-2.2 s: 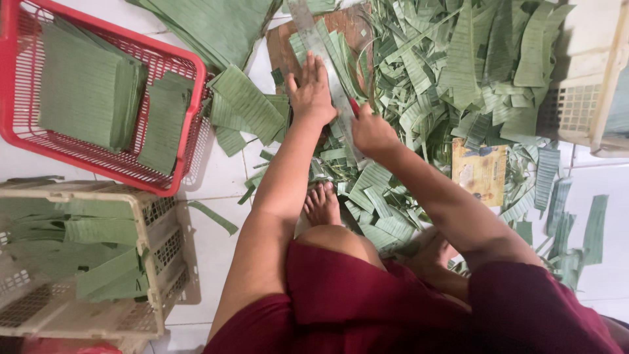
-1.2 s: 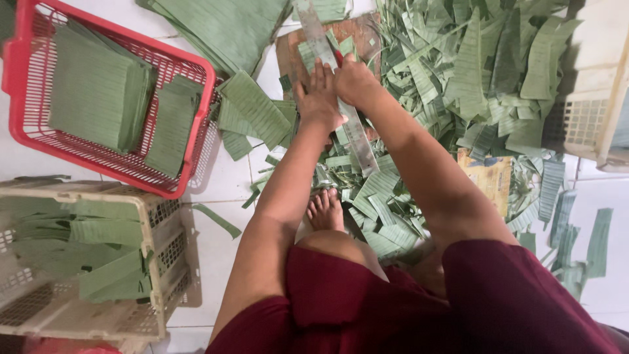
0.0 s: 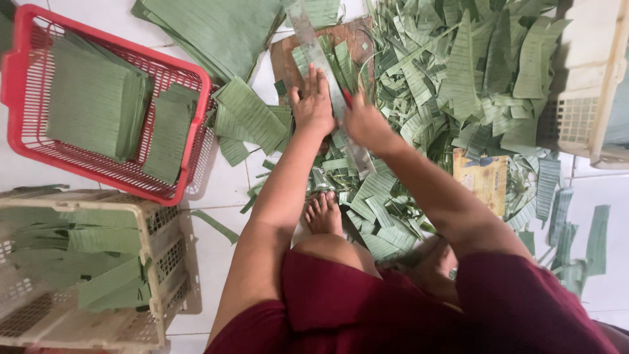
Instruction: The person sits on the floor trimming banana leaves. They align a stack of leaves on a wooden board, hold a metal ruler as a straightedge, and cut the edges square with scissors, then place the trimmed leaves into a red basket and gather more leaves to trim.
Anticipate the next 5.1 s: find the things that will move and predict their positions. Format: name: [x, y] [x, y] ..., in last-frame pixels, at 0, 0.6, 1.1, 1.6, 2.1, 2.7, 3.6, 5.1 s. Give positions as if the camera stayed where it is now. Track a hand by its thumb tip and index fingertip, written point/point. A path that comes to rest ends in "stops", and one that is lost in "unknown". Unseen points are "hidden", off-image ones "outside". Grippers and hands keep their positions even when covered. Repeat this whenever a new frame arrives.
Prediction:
metal ruler: [329, 87] [328, 87] [331, 89] [324, 77] [387, 59] stops
red utility knife: [347, 95] [372, 122] [358, 76] [445, 76] stops
narrow stack of banana leaf pieces: [316, 77] [315, 74] [314, 77] [316, 80] [315, 78] [313, 78] [278, 79] [108, 253]
left hand: [340, 121]/[317, 68] [339, 123]/[317, 68] [337, 125]/[316, 69] [335, 131]/[319, 65] [336, 134]/[315, 70] [335, 135]/[300, 70] [292, 67]/[296, 50] [224, 139]/[245, 129]
right hand: [347, 109]/[356, 104] [369, 134]/[376, 130] [358, 79]/[369, 73] [344, 143]/[345, 117] [318, 98]/[339, 77] [317, 100]/[336, 78] [308, 110]/[323, 55] [256, 126]/[256, 87]

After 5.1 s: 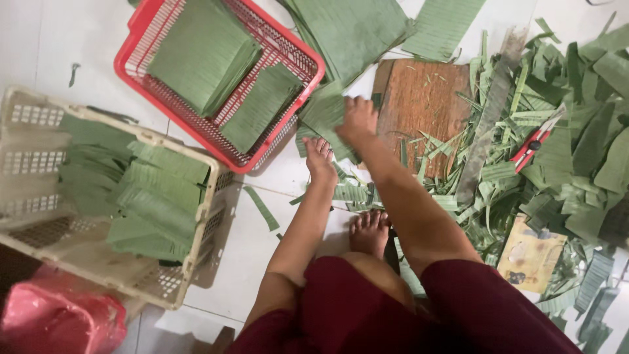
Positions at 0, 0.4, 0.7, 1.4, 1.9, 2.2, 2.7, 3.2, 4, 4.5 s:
metal ruler: [488, 120] [488, 120] [488, 120] [488, 120] [488, 120] [488, 120] [488, 120] [488, 120] [504, 118] [483, 110]
stack of uneven banana leaf pieces: [327, 118] [325, 126] [334, 126] [417, 121] [418, 121] [416, 125] [420, 113] [413, 125] [407, 123] [408, 122]
left hand: [299, 131]/[314, 129] [302, 134]/[313, 132] [337, 132]/[318, 118] [400, 121]/[398, 109] [386, 121]/[384, 110] [386, 121]/[384, 113] [392, 101]/[386, 68] [396, 101]/[404, 96] [399, 139]/[396, 101] [400, 156]/[403, 100]
right hand: [333, 130]/[348, 95] [335, 135]/[350, 117] [352, 132]/[358, 119] [447, 139]/[449, 113] [447, 139]/[472, 110] [447, 143]/[459, 121] [434, 144]/[454, 124] [410, 152]/[435, 140] [464, 164]/[490, 159] [453, 168]/[453, 167]

